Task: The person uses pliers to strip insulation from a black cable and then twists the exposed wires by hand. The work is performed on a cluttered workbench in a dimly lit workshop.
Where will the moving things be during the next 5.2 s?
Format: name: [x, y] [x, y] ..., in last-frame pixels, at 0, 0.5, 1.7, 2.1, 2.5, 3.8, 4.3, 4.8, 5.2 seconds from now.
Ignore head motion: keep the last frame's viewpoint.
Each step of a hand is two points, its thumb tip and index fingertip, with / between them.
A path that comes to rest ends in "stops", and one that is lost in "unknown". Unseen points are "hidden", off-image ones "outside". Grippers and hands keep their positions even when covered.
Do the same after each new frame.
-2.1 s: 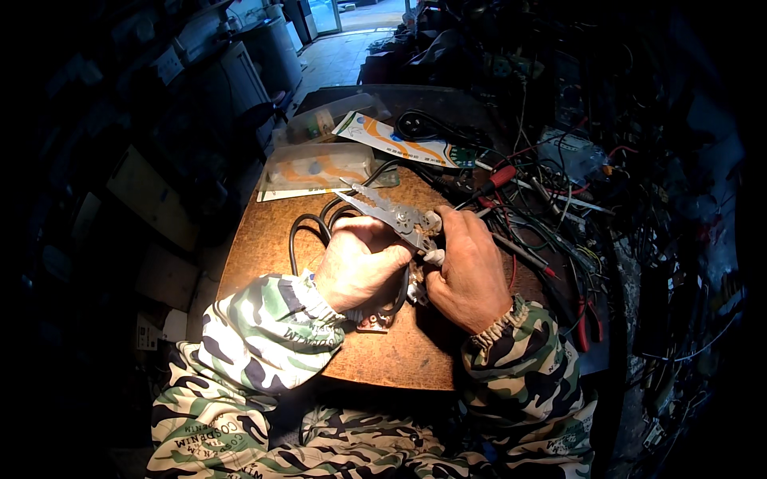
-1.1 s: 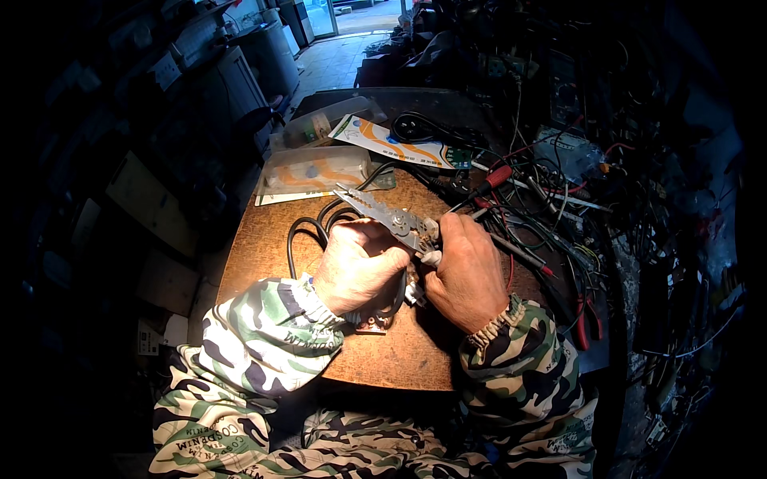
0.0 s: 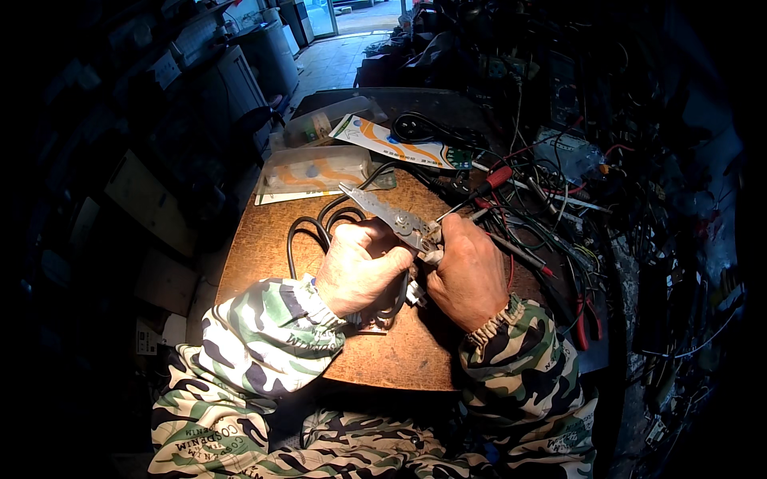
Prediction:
right hand: [434, 254]/[446, 241] [436, 255]/[448, 242] [448, 235]/[451, 235] [450, 234]/[451, 237] [455, 237]/[457, 238] [441, 252]/[451, 205] [441, 258]/[448, 220] [441, 255]/[444, 207] [436, 254]/[444, 204]

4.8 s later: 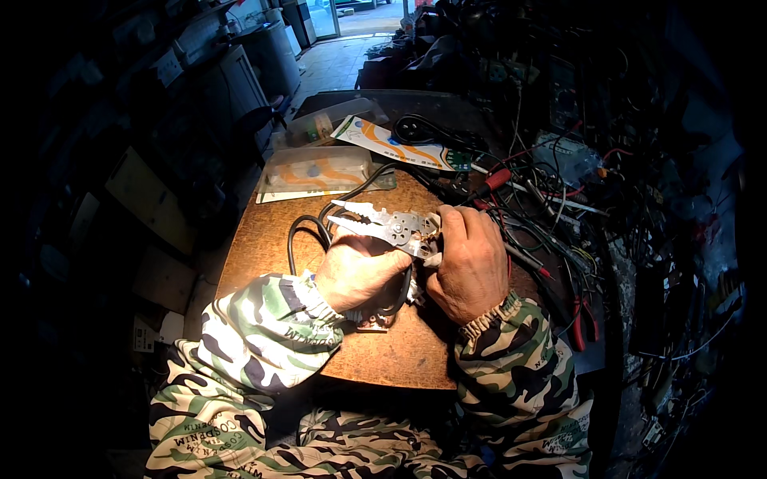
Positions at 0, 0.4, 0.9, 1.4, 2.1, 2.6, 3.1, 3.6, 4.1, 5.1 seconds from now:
right hand: [441, 255]/[445, 207] [436, 254]/[445, 204] [439, 258]/[446, 219] [441, 256]/[448, 214] [439, 254]/[446, 214] [437, 252]/[445, 233] stops

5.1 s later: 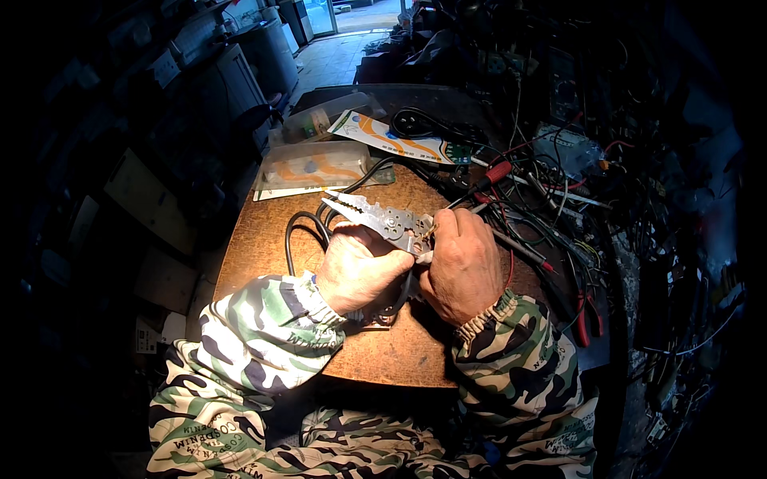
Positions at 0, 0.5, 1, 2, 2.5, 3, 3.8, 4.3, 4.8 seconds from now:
metal wire-stripping pliers: [399, 225] [400, 225] [403, 225] [401, 225] [401, 227] [395, 227] [401, 221] [467, 179] [486, 176]
black cable with exposed wire ends: [404, 291] [406, 290] [408, 290] [404, 290] [404, 290] [399, 290] [400, 284] [398, 284] [391, 274]
left hand: [411, 256]/[415, 237] [411, 258]/[417, 238] [415, 258]/[422, 238] [410, 257]/[417, 239] [410, 257]/[417, 244] [410, 256]/[419, 241] [401, 241]/[409, 242] [409, 233]/[410, 233] [398, 216]/[401, 222]
right hand: [430, 252]/[439, 229] [428, 251]/[441, 232] [432, 250]/[444, 236] [430, 248]/[443, 232] [430, 245]/[442, 235] [435, 242]/[439, 236] [434, 255]/[439, 198] [461, 216]/[466, 191] [485, 205]/[488, 188]

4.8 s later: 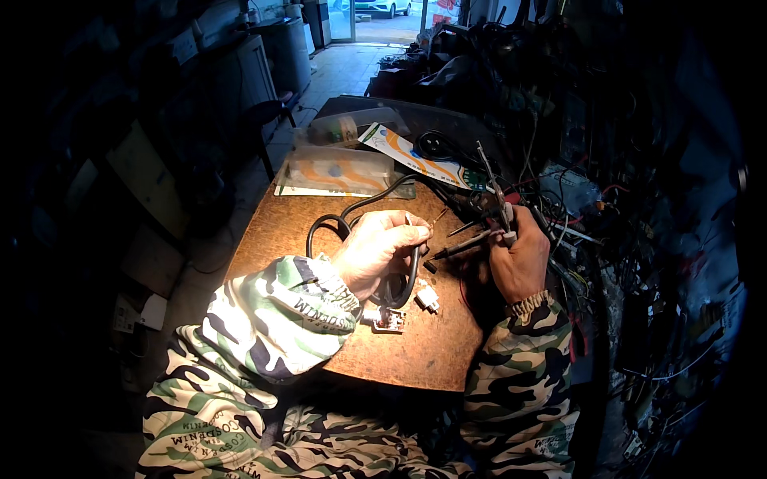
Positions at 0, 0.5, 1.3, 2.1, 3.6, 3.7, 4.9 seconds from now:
metal wire-stripping pliers: [502, 204] [482, 232] [470, 240] [513, 207] [513, 218] stops
black cable with exposed wire ends: [410, 281] [385, 271] [381, 279] [417, 274] [438, 288] [438, 289] [426, 293]
left hand: [424, 228]/[424, 235] [410, 208]/[413, 214] [411, 223]/[420, 225] [419, 216]/[417, 214] [438, 252]/[429, 210] [444, 260]/[435, 241] [434, 252]/[433, 244]
right hand: [497, 229]/[501, 214] [494, 249]/[494, 222] [485, 243]/[490, 227] [515, 236]/[539, 215] [457, 244]/[448, 242] [454, 247]/[449, 246] [450, 252]/[448, 247]

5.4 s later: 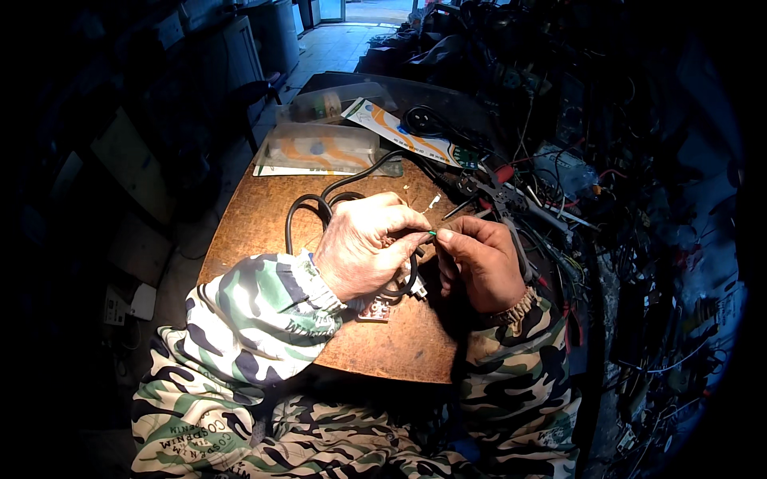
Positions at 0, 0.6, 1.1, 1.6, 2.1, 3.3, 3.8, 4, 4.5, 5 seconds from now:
black cable with exposed wire ends: [412, 275] [411, 273] [410, 272] [412, 273] [411, 271] [411, 274] [411, 275] [410, 263] [363, 223] [381, 227]
left hand: [420, 235]/[423, 227] [416, 231]/[419, 221] [415, 231]/[418, 221] [419, 234]/[422, 225] [418, 229]/[418, 221] [420, 230]/[421, 223] [420, 231]/[422, 224] [412, 213]/[414, 206] [338, 130]/[346, 131] [354, 141]/[359, 140]
right hand: [444, 232]/[440, 249] [440, 236]/[441, 221] [438, 234]/[441, 220] [443, 229]/[437, 243] [441, 232]/[451, 209] [442, 231]/[444, 224] [452, 221]/[441, 235] [514, 192]/[493, 203] [455, 229]/[455, 226] [429, 301]/[442, 287]

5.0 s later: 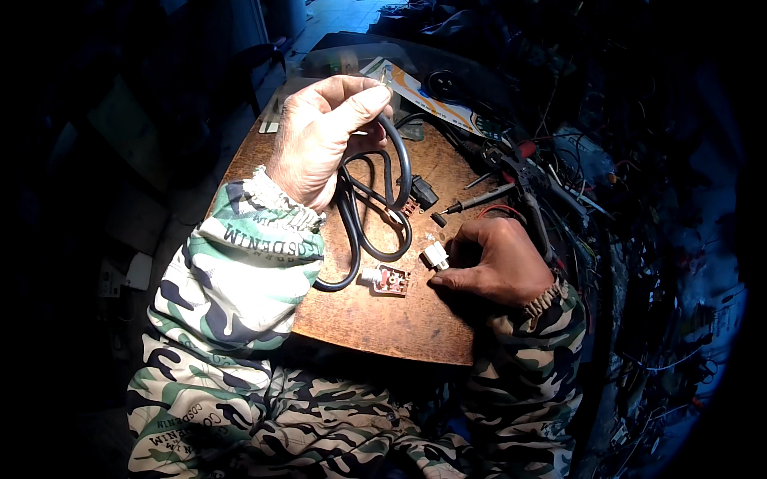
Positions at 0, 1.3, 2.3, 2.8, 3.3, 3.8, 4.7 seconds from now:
black cable with exposed wire ends: [404, 189] [429, 240] [436, 240] [430, 244] [428, 241] stops
small white connector: [435, 255] [442, 197] [452, 252] stops
left hand: [380, 91]/[385, 91] [435, 186]/[431, 176] [452, 189]/[448, 180] [450, 200]/[450, 195] [448, 193]/[446, 187] [451, 200]/[449, 192] [454, 205]/[448, 197]
right hand: [446, 276]/[459, 261] [460, 212]/[461, 192] [466, 205]/[460, 203] [455, 213]/[450, 196] [474, 200]/[466, 183] [488, 188]/[483, 174] [488, 185]/[477, 178]

